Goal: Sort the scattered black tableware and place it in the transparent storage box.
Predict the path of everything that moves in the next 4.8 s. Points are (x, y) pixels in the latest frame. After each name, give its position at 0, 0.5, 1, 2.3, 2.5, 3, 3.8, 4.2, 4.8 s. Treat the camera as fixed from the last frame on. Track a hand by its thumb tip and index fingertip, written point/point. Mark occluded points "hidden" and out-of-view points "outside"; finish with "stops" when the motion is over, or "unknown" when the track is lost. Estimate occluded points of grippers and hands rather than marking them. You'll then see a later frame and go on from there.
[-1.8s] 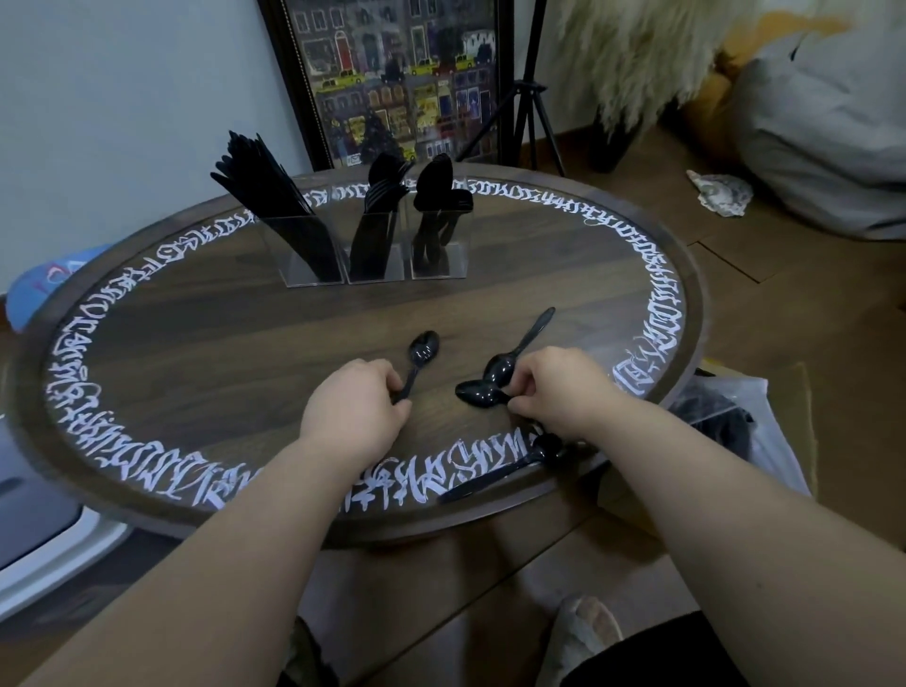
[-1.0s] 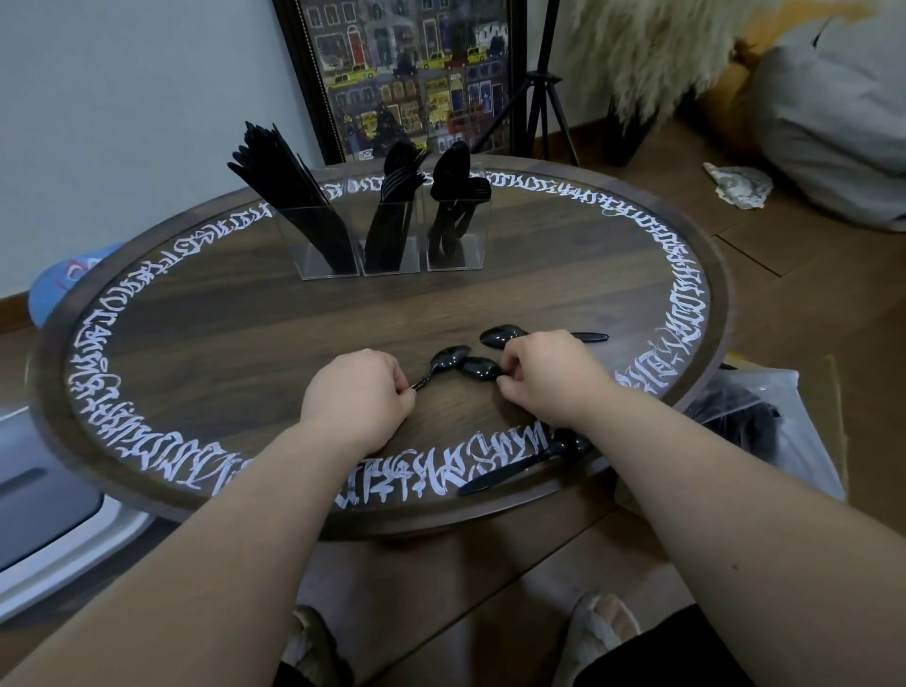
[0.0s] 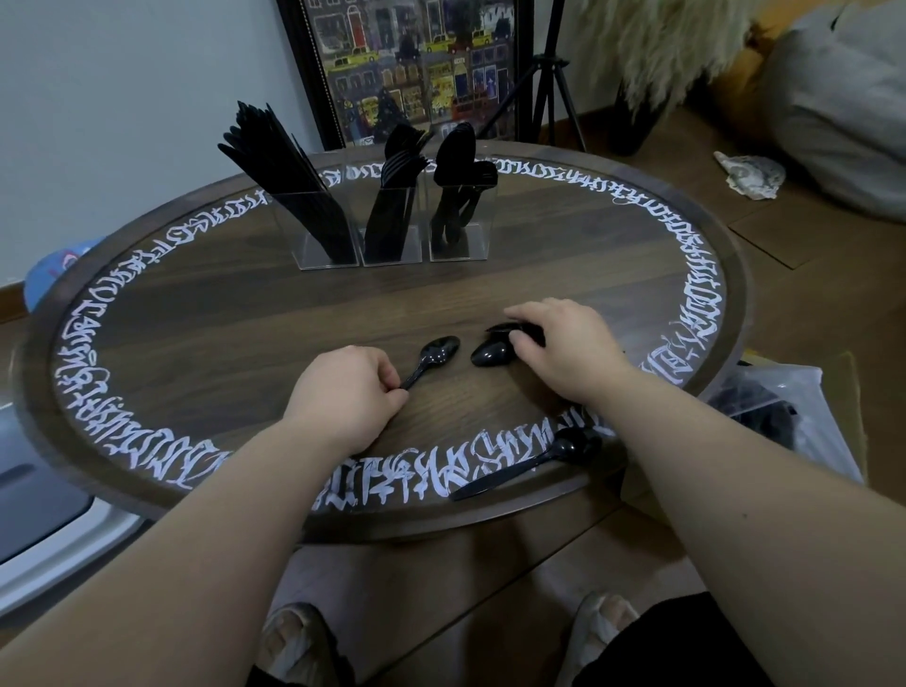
black plastic spoon: (420, 368) (414, 367) (433, 351) (412, 330) (393, 328) (415, 350) (397, 347) (405, 353) (389, 337)
black plastic spoon: (527, 333) (514, 345) (565, 328) (510, 336) (493, 332) (440, 315) (423, 325) (425, 341) (431, 335)
black plastic spoon: (512, 350) (511, 354) (572, 343) (523, 324) (507, 334) (484, 324) (441, 335) (419, 337) (418, 333)
black plastic spoon: (525, 466) (525, 466) (525, 466) (421, 311) (405, 316) (428, 337) (414, 338) (420, 347) (428, 340)
left hand: (407, 385)/(400, 383) (406, 387)/(401, 382) (422, 357)/(425, 353) (412, 337)/(407, 345) (402, 334)/(407, 341) (423, 353)/(434, 362) (404, 352)/(409, 366) (417, 352)/(422, 377) (406, 324)/(402, 371)
right hand: (511, 327)/(503, 301) (513, 348)/(504, 321) (569, 326)/(553, 312) (489, 319)/(491, 322) (469, 316)/(480, 316) (445, 294)/(463, 302) (474, 298)/(472, 295) (465, 301)/(463, 273) (466, 302)/(460, 288)

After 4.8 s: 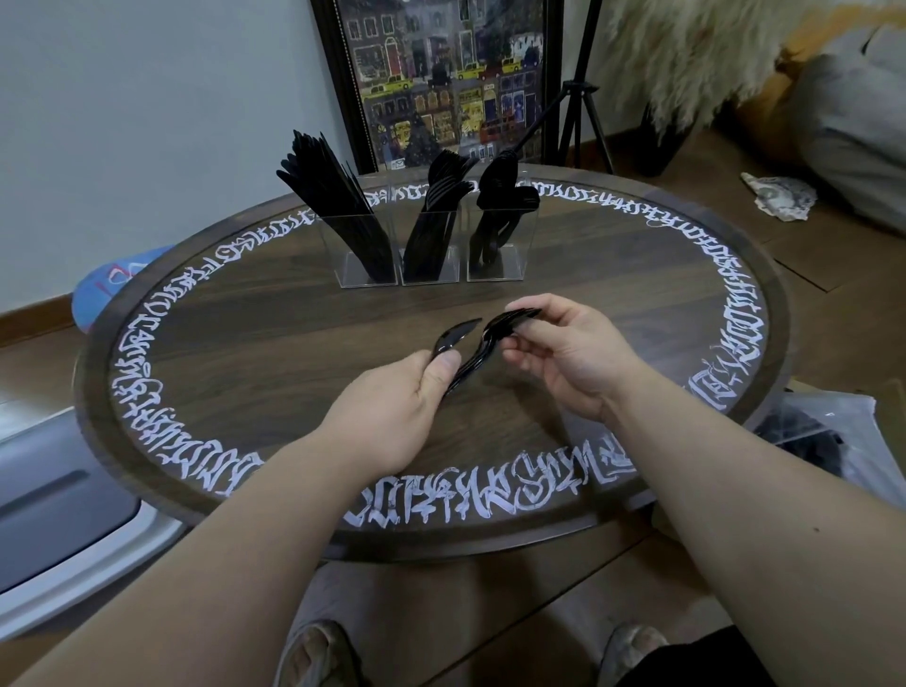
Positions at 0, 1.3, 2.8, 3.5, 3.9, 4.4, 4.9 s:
black plastic spoon: (436, 357) (452, 359) (551, 158) (499, 186) hidden hidden hidden
black plastic spoon: (476, 356) (456, 358) (551, 158) (499, 186) hidden hidden hidden
black plastic spoon: (478, 356) (456, 358) (551, 158) (499, 186) hidden hidden hidden
black plastic spoon: (470, 360) (453, 359) (550, 161) (499, 190) hidden hidden hidden
left hand: (455, 345)/(446, 390) (433, 361)/(444, 346) (494, 244)/(480, 191) (481, 248)/(486, 189) (461, 188)/(476, 140) (485, 185)/(485, 164) (477, 230)/(471, 167)
right hand: (509, 324)/(505, 310) (484, 363)/(470, 321) (600, 122)/(586, 108) (517, 180)/(510, 155) (527, 210)/(524, 147) (520, 200)/(512, 183) (524, 240)/(543, 157)

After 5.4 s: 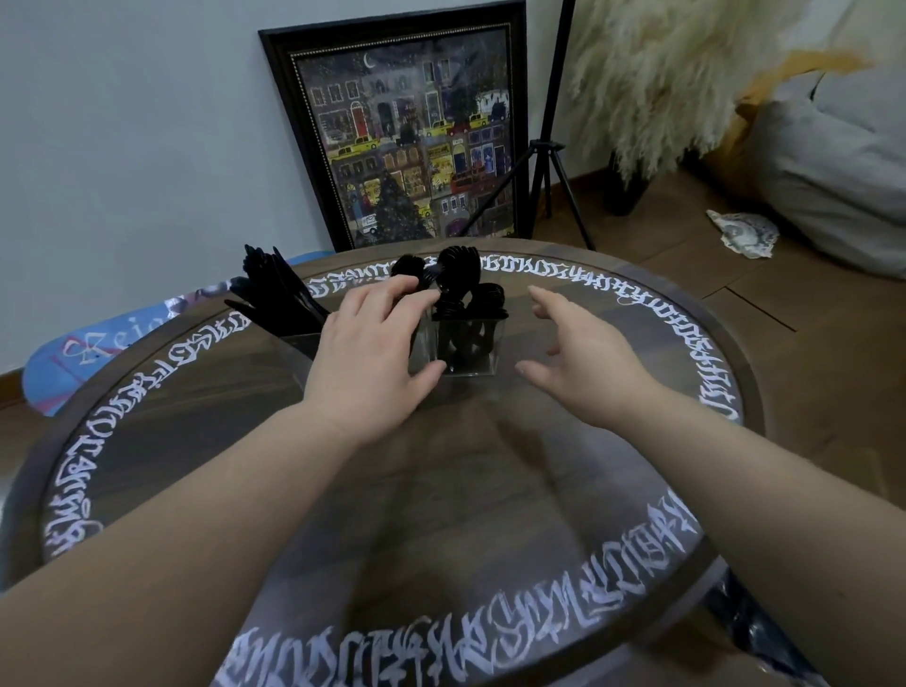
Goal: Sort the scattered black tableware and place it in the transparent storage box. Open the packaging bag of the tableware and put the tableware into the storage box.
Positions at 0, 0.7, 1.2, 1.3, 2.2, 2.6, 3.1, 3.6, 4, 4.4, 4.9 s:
bundle of wrapped black cutlery packets: hidden (893, 684) (789, 596) (779, 593) (814, 620) (863, 663) (716, 569) (423, 509) (406, 493) (424, 487) (425, 506)
clear plastic cutlery wrapper: hidden hidden hidden hidden hidden hidden hidden hidden hidden (485, 471) (503, 459)
left hand: (438, 365)/(427, 293) (848, 647)/(857, 597) (784, 599)/(740, 546) (775, 598)/(724, 549) (846, 655)/(780, 610) outside/(826, 648) (710, 623)/(697, 573) (425, 557)/(403, 493) (414, 547)/(342, 463) (451, 536)/(365, 442) (392, 479)/(356, 431)
right hand: (516, 361)/(530, 277) outside (823, 600)/(817, 602) (810, 594)/(801, 612) (818, 652)/(799, 609) outside/(843, 635) (716, 640)/(722, 522) (433, 561)/(465, 473) (458, 488)/(480, 484) (471, 467)/(489, 485) (495, 466)/(505, 471)

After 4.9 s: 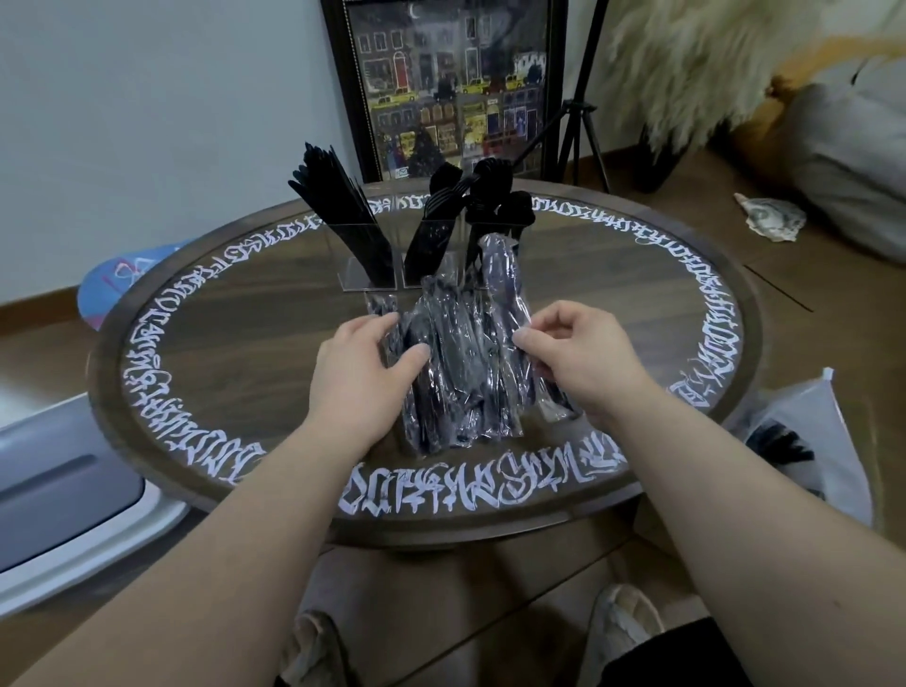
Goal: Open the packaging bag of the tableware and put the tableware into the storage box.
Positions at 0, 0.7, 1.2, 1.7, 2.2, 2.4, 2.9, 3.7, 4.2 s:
clear plastic cutlery wrapper: (521, 329) (379, 310) (353, 299) (348, 294) (360, 279) (385, 254) (369, 269) (311, 282) (313, 277)
left hand: (424, 339)/(393, 306) (424, 328)/(420, 328) (412, 315)/(401, 324) (419, 312)/(415, 318) (424, 297)/(423, 302) (446, 283)/(447, 286) (419, 280)/(413, 291) (382, 290)/(378, 295) (384, 281)/(384, 283)
right hand: (514, 335)/(523, 338) (462, 355)/(453, 347) (423, 359)/(439, 343) (441, 341)/(439, 344) (444, 326)/(451, 309) (460, 310)/(466, 306) (476, 288)/(470, 285) (419, 294)/(410, 300) (422, 299)/(414, 289)

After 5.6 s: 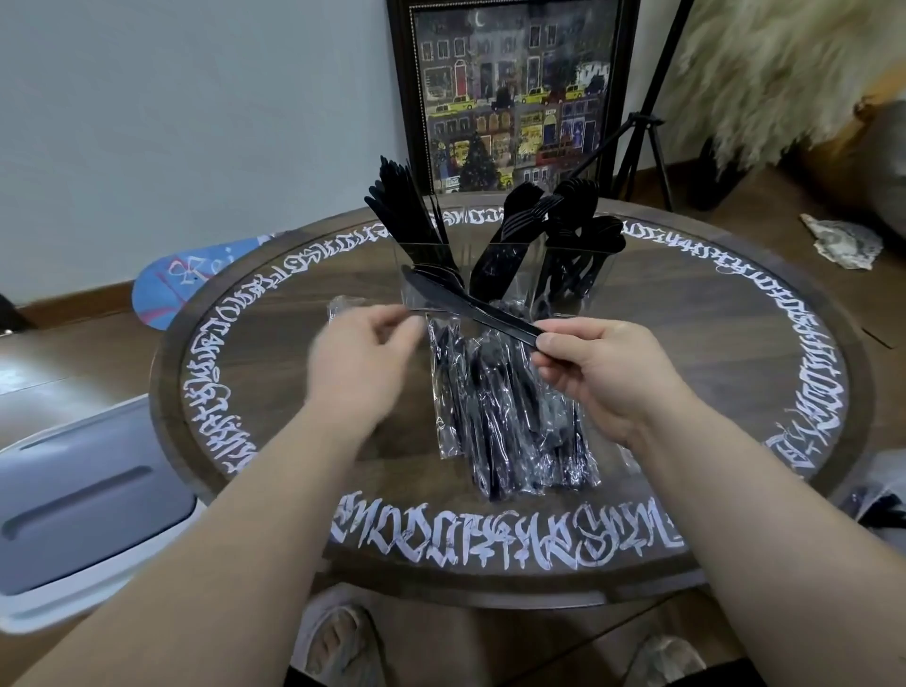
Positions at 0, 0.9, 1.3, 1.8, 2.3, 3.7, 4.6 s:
clear plastic cutlery wrapper: (343, 314) (341, 353) stops
black plastic knife: (470, 306) (465, 293) (350, 141) (411, 223) hidden hidden hidden
black plastic fork: (484, 312) (490, 352) (532, 303) (520, 304) (522, 301) (536, 231) hidden
black plastic spoon: (484, 312) (496, 352) (541, 306) (531, 301) (536, 301) (655, 209) (600, 230)
left hand: (415, 313)/(403, 305) (457, 312)/(486, 332) (371, 154)/(379, 143) (403, 204)/(383, 181) (539, 254)/(549, 250) (540, 287)/(555, 246) (530, 281)/(558, 242)
right hand: (534, 343)/(532, 333) (518, 291)/(510, 282) (585, 249)/(581, 243) (559, 249)/(556, 242) (548, 249)/(555, 248) (730, 188)/(719, 170) (627, 257)/(605, 213)

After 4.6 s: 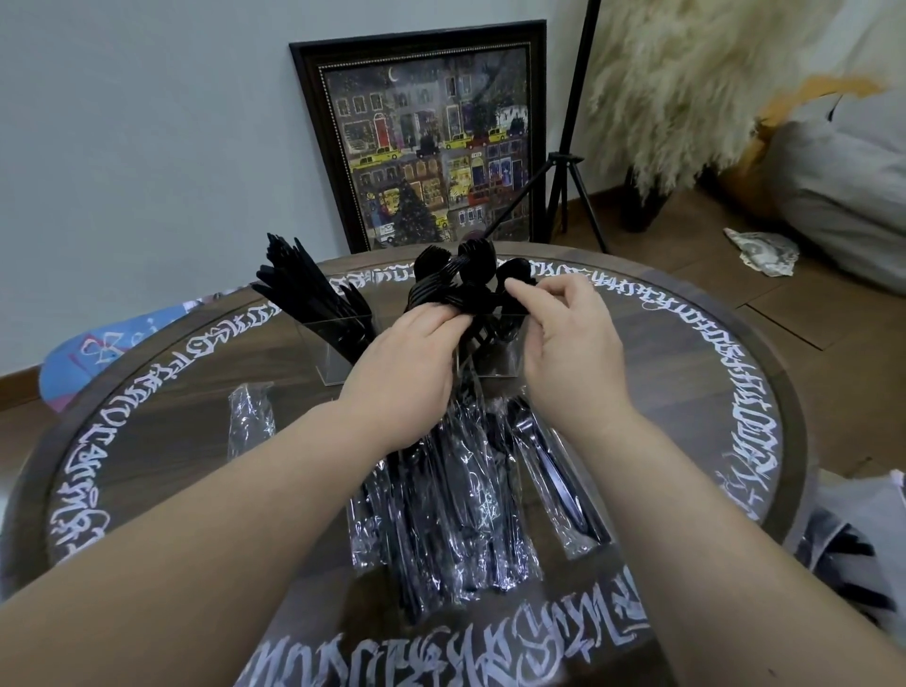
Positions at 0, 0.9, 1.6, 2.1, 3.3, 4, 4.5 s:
clear packet of black cutlery: (555, 475) (575, 480) (461, 434) (373, 409) (355, 411) (329, 405) (307, 398)
left hand: (442, 353)/(468, 308) (481, 482)/(459, 400) (488, 447)/(488, 458) (396, 412)/(392, 426) (415, 413)/(412, 411) (396, 400)/(387, 417) (367, 383)/(360, 397)
right hand: (538, 321)/(509, 277) (575, 488)/(598, 501) (493, 449)/(483, 446) (507, 399)/(494, 375) (452, 430)/(447, 437) (438, 439)/(420, 415) (448, 436)/(435, 441)

